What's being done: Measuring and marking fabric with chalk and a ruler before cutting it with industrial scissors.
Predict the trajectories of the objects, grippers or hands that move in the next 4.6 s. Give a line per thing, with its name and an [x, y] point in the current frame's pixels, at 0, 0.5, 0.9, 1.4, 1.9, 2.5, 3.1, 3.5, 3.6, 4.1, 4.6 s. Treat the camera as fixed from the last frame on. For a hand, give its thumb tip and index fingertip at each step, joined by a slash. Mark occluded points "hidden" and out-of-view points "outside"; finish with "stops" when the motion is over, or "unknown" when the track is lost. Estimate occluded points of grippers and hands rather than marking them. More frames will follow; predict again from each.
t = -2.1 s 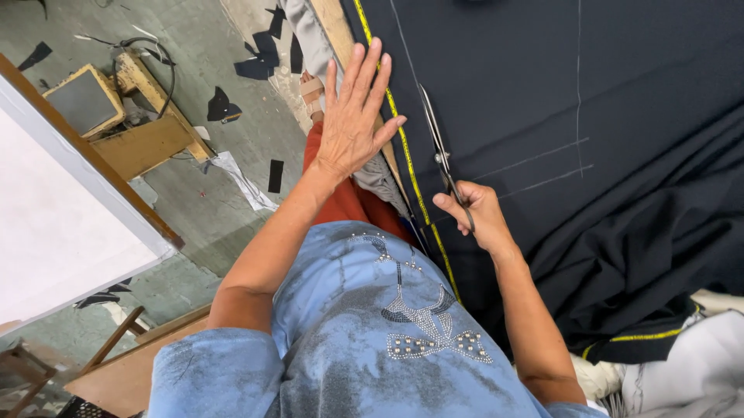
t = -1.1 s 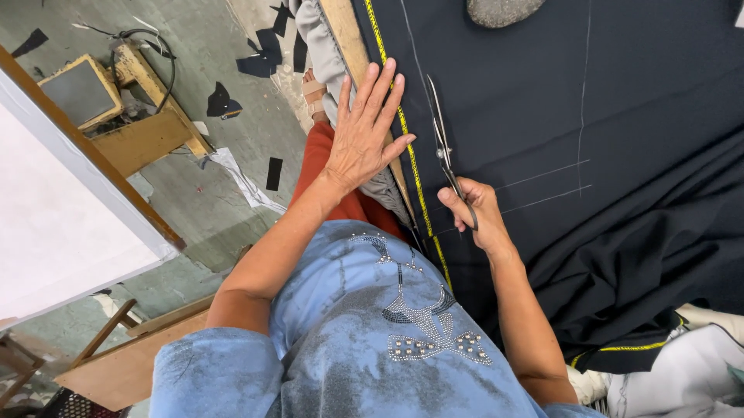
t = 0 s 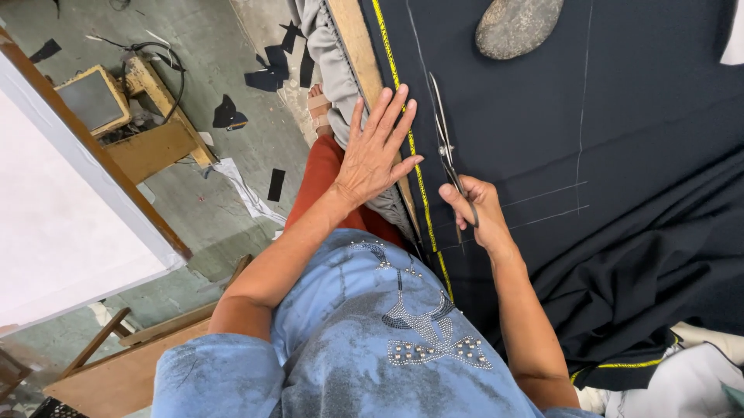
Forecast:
large metal tailor's scissors: [445, 151] [445, 150] [444, 150] [444, 150] [444, 150] [441, 132] [441, 130] [438, 108] [438, 106] [437, 102] [434, 91]
left hand: [426, 154]/[417, 103] [426, 154]/[418, 104] [427, 154]/[419, 104] [427, 154]/[418, 103] [413, 94]/[394, 32] [412, 88]/[392, 23] stops
right hand: [442, 186]/[453, 208] [443, 182]/[452, 207] [442, 183]/[453, 207] [436, 187]/[452, 207] [435, 189]/[470, 206] [435, 169]/[465, 190] [433, 169]/[464, 189] [431, 146]/[463, 169] [429, 145]/[464, 167] [427, 142]/[464, 161] [430, 129]/[450, 157]

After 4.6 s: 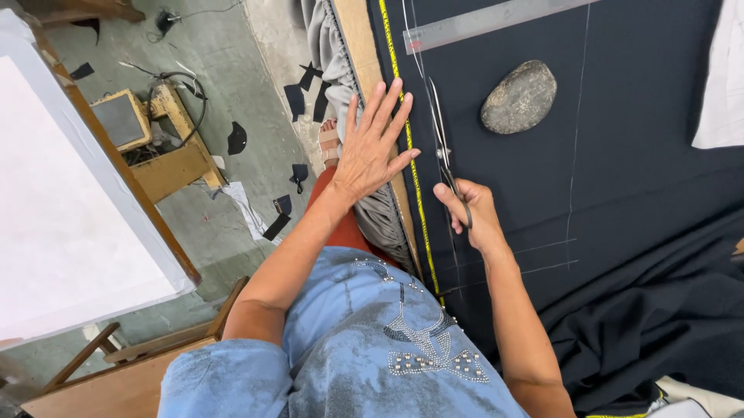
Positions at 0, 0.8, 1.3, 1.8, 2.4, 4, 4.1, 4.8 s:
large metal tailor's scissors: [443, 154] [438, 147] [437, 135] [435, 137] [436, 140] [432, 146] [432, 154] [438, 164]
steel ruler: [502, 16] [502, 16] [502, 16] [502, 16] [517, 12] [661, 35] stops
right hand: [437, 186]/[454, 211] [430, 182]/[447, 205] [430, 165]/[443, 195] [428, 169]/[443, 196] [421, 174]/[457, 195] [418, 179]/[453, 203] [419, 181]/[453, 206] [418, 179]/[458, 200]

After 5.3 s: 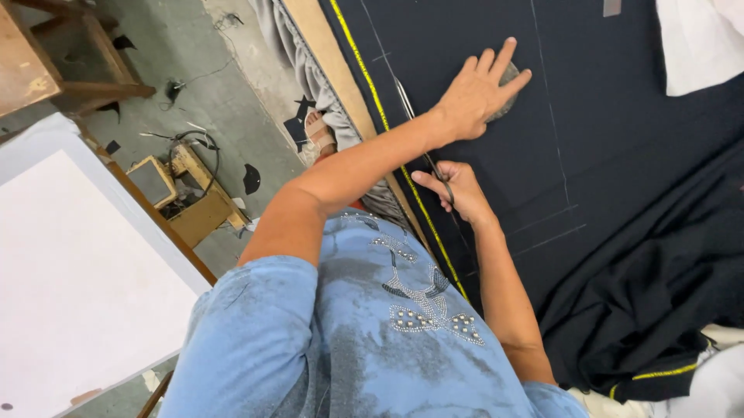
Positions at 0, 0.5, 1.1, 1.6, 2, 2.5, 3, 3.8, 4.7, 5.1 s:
large metal tailor's scissors: [416, 125] [415, 127] [423, 143] [420, 133] [416, 125] [416, 122] [416, 120] [408, 99] [404, 85] [403, 84]
gray oval stone weight: [503, 93] [534, 85] [518, 81] stops
left hand: [480, 118]/[529, 70] [517, 112]/[550, 57] [417, 69]/[413, 35] [387, 89]/[367, 47] [386, 91]/[367, 45] [387, 90]/[367, 45] stops
right hand: [414, 174]/[451, 184] [417, 178]/[449, 188] [417, 176]/[450, 186] [420, 164]/[446, 181] [412, 157]/[445, 171] [414, 154]/[446, 169] [410, 158]/[444, 168] [405, 132]/[439, 148] [402, 119]/[422, 141] [400, 119]/[419, 139]

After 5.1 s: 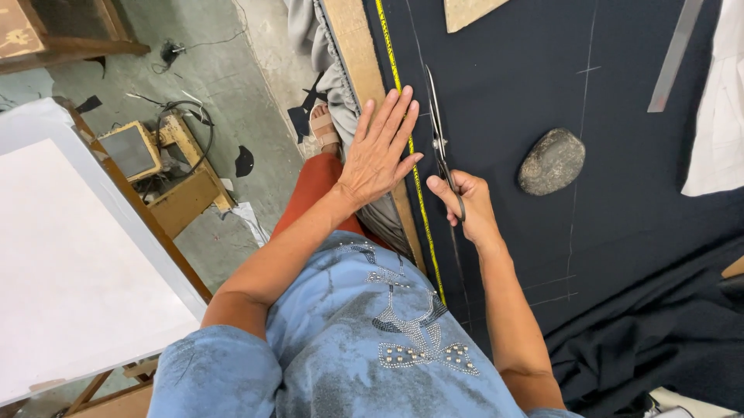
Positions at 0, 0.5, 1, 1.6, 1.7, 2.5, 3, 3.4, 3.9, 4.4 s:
large metal tailor's scissors: [439, 144] [438, 144] [437, 124] [437, 118] [436, 112] [436, 94] [435, 82] [433, 79] [432, 67] [430, 66]
left hand: [426, 151]/[420, 103] [414, 87]/[403, 27] [408, 75]/[391, 11] [407, 73]/[391, 10] [408, 74]/[391, 11] [409, 73]/[393, 9] stops
right hand: [430, 179]/[444, 202] [426, 182]/[462, 201] [429, 162]/[460, 183] [432, 154]/[459, 178] [432, 148]/[459, 173] [432, 132]/[461, 155] [427, 122]/[462, 142] [431, 117]/[459, 141] [429, 105]/[447, 131] [425, 108]/[446, 129]

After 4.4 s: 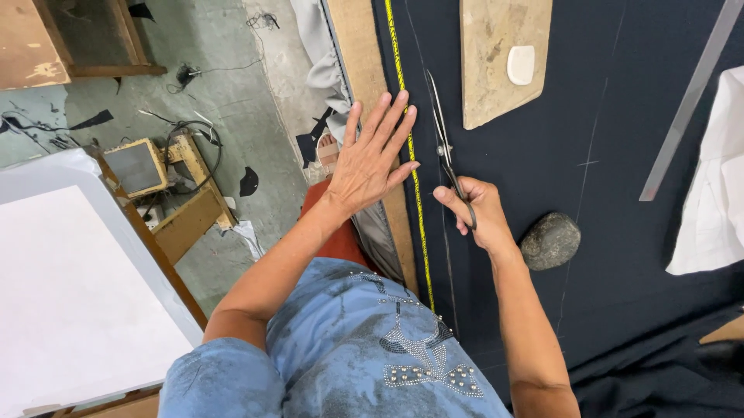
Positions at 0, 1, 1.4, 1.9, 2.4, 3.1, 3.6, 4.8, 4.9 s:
large metal tailor's scissors: [444, 151] [439, 133] [441, 131] [442, 116] [442, 115] [441, 95] [439, 96] [435, 73] [435, 73]
left hand: [423, 160]/[418, 108] [409, 86]/[395, 24] [409, 87]/[395, 24] [409, 85]/[396, 24] [409, 85]/[395, 23] [409, 85]/[395, 21] [408, 73]/[394, 12] [400, 20]/outside [400, 19]/outside
right hand: [437, 188]/[454, 209] [436, 169]/[459, 195] [438, 168]/[464, 193] [437, 152]/[470, 178] [432, 160]/[471, 176] [437, 133]/[467, 162] [429, 142]/[468, 160] [432, 114]/[466, 140] [430, 119]/[471, 139]

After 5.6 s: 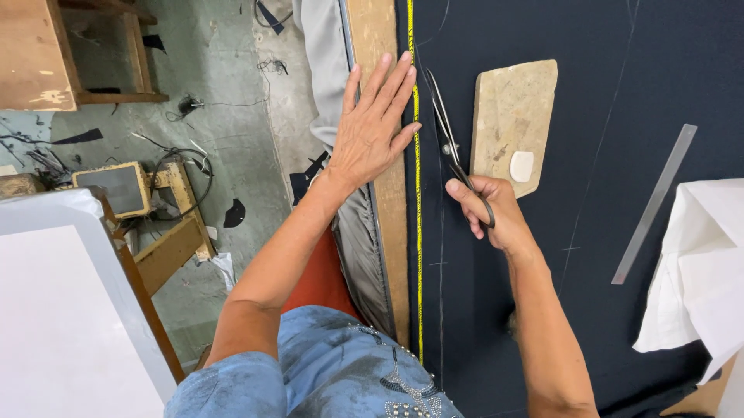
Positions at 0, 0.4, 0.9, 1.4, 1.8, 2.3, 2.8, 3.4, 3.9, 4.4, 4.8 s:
large metal tailor's scissors: [451, 150] [450, 148] [448, 148] [446, 134] [442, 135] [442, 127] [439, 127] [437, 127] [448, 182] [477, 340] [462, 378]
left hand: [423, 121]/[415, 69] [422, 120]/[415, 69] [422, 121]/[415, 70] [421, 122]/[414, 70] [420, 123]/[413, 70] [420, 122]/[413, 70] [418, 123]/[412, 70] [418, 121]/[410, 70] [420, 118]/[413, 69] [442, 328]/[430, 304] [422, 334]/[424, 324]
right hand: [447, 183]/[473, 211] [448, 179]/[474, 209] [441, 187]/[476, 210] [443, 167]/[474, 196] [435, 174]/[472, 196] [437, 160]/[468, 190] [431, 166]/[471, 188] [429, 167]/[467, 188] [438, 222]/[465, 248] [444, 357]/[450, 374] [429, 387]/[433, 401]

